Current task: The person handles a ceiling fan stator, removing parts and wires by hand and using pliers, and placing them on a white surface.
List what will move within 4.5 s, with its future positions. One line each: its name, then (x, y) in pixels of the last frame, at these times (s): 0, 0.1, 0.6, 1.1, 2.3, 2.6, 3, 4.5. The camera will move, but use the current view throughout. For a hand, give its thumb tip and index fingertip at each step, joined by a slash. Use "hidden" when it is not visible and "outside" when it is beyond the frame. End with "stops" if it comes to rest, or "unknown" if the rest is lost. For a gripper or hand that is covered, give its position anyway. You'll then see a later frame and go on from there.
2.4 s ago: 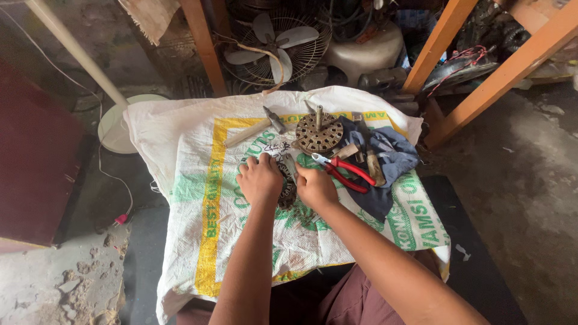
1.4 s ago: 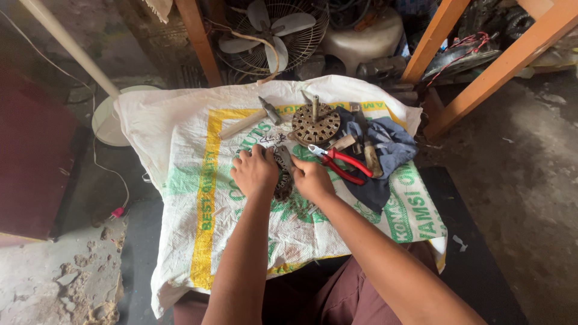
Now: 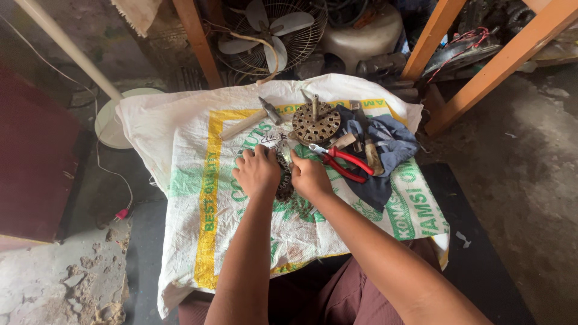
left hand: (272, 150)/(263, 152) (272, 151)/(263, 153) (274, 151)/(264, 153) (270, 150)/(261, 152) (297, 187)/(264, 146) (276, 169)/(265, 145) (275, 172)/(263, 147) (274, 177)/(264, 148)
right hand: (295, 166)/(291, 151) (295, 165)/(291, 152) (291, 157)/(286, 145) (295, 167)/(299, 154) (285, 162)/(287, 145) (286, 164)/(287, 144) (286, 164)/(288, 145) (286, 158)/(284, 144)

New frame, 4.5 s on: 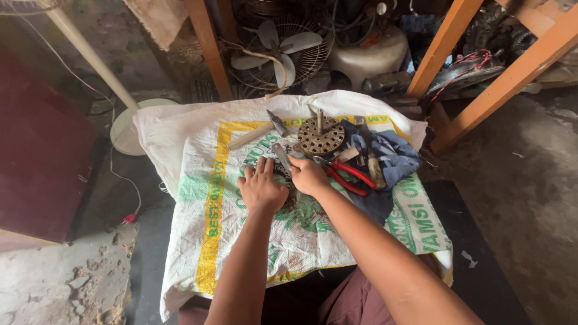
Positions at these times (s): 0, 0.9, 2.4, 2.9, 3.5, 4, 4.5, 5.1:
flat metal blade: (283, 157) (283, 159) (288, 165) (285, 159) (287, 162) (282, 155) (290, 168) (286, 157)
right hand: (289, 168)/(287, 155) (293, 171)/(290, 159) (297, 173)/(295, 164) (293, 168)/(292, 159) (295, 171)/(293, 161) (292, 164)/(290, 155) (299, 178)/(297, 168) (294, 169)/(293, 158)

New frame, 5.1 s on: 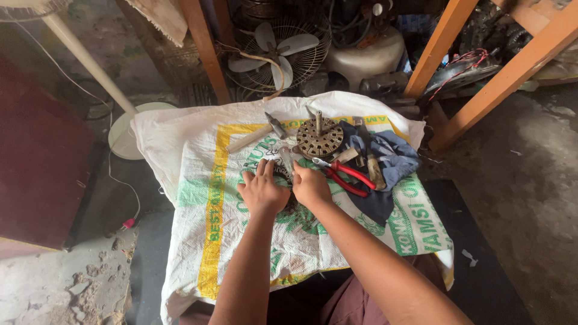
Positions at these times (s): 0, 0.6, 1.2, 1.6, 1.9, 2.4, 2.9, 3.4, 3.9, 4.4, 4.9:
flat metal blade: (286, 161) (289, 165) (289, 163) (289, 162) (290, 163) (289, 163) (291, 158) (287, 158) (299, 160) (297, 156) (294, 157)
left hand: (279, 188)/(271, 159) (278, 190)/(270, 161) (277, 190)/(268, 159) (278, 189)/(269, 160) (278, 189)/(269, 159) (279, 188)/(268, 159) (283, 183)/(269, 159) (279, 189)/(269, 159) (277, 188)/(268, 158) (281, 183)/(275, 160) (283, 185)/(290, 170)
right hand: (295, 172)/(294, 161) (293, 168)/(297, 160) (295, 173)/(296, 160) (294, 174)/(296, 160) (295, 178)/(296, 161) (296, 178)/(295, 161) (289, 174)/(285, 160) (294, 167)/(293, 158) (305, 170)/(304, 161) (309, 168)/(309, 167) (308, 168)/(308, 165)

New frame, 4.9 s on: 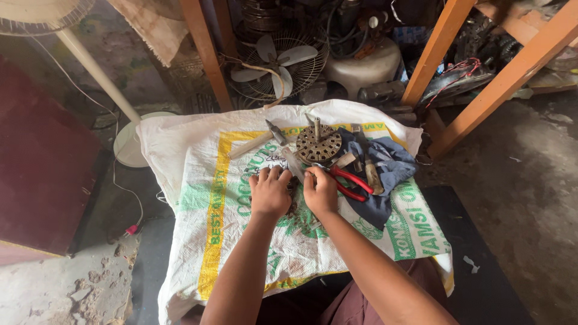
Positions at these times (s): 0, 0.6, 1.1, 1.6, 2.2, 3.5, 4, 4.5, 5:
flat metal blade: (294, 163) (293, 166) (288, 172) (289, 174) (285, 170) (286, 170) (287, 167) (284, 163) (291, 179)
left hand: (282, 191)/(289, 176) (282, 191)/(291, 174) (280, 183)/(269, 167) stops
right hand: (307, 174)/(307, 171) (305, 174)/(306, 172) (298, 183)/(299, 174) (295, 186)/(298, 175) (294, 181)/(293, 171) (294, 180)/(293, 170) (296, 182)/(295, 169) (294, 174)/(292, 164) (301, 192)/(299, 180)

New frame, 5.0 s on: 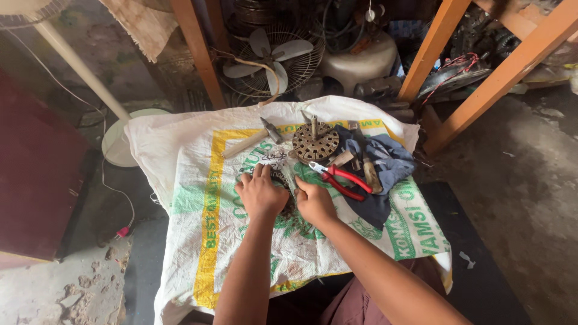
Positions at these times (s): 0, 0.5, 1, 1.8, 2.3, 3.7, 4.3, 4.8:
flat metal blade: (289, 178) (278, 163) (292, 179) (277, 160) (280, 164) (288, 167) stops
right hand: (299, 191)/(297, 179) (291, 174)/(287, 163) (304, 192)/(302, 180) (288, 171)/(285, 160) (292, 181)/(290, 168) (292, 173)/(294, 162) (293, 175)/(295, 165) (295, 180)/(294, 167)

